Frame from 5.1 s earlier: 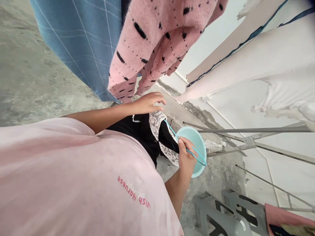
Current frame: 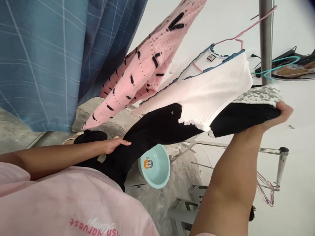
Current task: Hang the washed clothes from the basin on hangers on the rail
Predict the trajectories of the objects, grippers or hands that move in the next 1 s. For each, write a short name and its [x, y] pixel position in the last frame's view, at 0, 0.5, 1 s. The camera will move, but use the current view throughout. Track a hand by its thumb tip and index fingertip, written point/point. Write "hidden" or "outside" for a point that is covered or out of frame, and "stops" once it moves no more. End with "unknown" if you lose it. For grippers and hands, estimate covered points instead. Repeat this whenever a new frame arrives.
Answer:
black dress with white lace collar: [175, 126] [184, 124] [193, 112]
turquoise wire hanger: [261, 74] [222, 94] [222, 94]
left hand: [130, 146]/[132, 146] [120, 143]/[118, 140] [116, 153]/[114, 154]
right hand: [266, 118]/[261, 116] [219, 135]/[213, 128] [131, 143]/[132, 140]

